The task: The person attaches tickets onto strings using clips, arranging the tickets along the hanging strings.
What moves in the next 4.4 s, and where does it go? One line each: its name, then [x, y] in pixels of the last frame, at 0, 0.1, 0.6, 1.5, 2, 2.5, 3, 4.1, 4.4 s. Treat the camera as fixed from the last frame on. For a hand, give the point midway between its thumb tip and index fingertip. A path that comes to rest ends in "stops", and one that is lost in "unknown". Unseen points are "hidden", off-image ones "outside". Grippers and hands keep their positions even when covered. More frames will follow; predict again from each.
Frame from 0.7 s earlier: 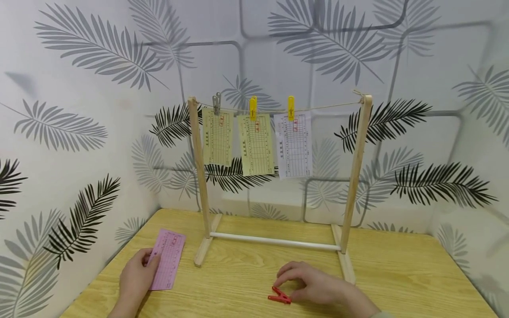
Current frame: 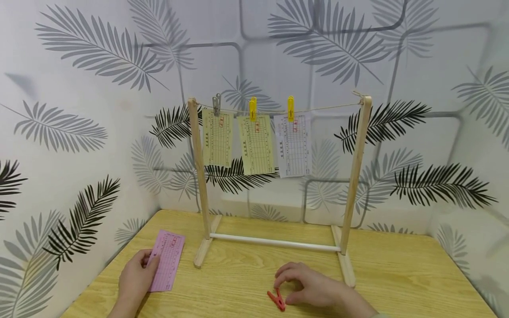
pink paper ticket: [166, 261] [166, 261] [166, 261] [166, 260] [166, 261] [163, 259] [161, 254] [165, 238] [173, 230]
red plastic clip: [278, 300] [276, 300] [276, 298] [276, 293] [276, 294] [276, 283] [279, 275] [299, 251] [303, 246]
left hand: [166, 246] [166, 246] [166, 246] [166, 246] [165, 246] [163, 244] [159, 240] [164, 227] [172, 219]
right hand: [279, 283] [280, 282] [283, 280] [280, 273] [280, 279] [280, 270] [281, 261] [299, 239] [304, 234]

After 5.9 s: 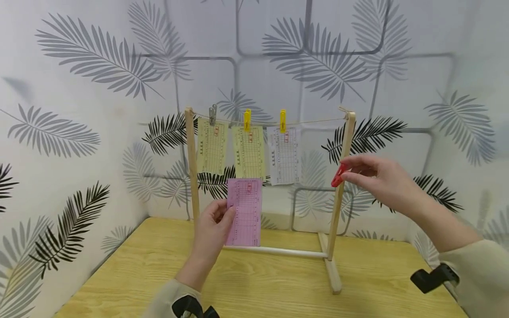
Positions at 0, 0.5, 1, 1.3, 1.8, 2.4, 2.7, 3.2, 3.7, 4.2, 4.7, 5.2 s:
pink paper ticket: [244, 212] [269, 203] [287, 192] [300, 183] [310, 171] [319, 160] [319, 158] stops
red plastic clip: [339, 176] [337, 157] [339, 134] [339, 116] [337, 105] [330, 107] [329, 109] [328, 111] [326, 116] stops
left hand: [238, 202] [262, 195] [279, 184] [290, 176] [298, 166] [304, 154] [306, 152] stops
right hand: [336, 171] [334, 155] [334, 133] [335, 115] [331, 104] [325, 104] [325, 105] [323, 107] [320, 111] [320, 114] stops

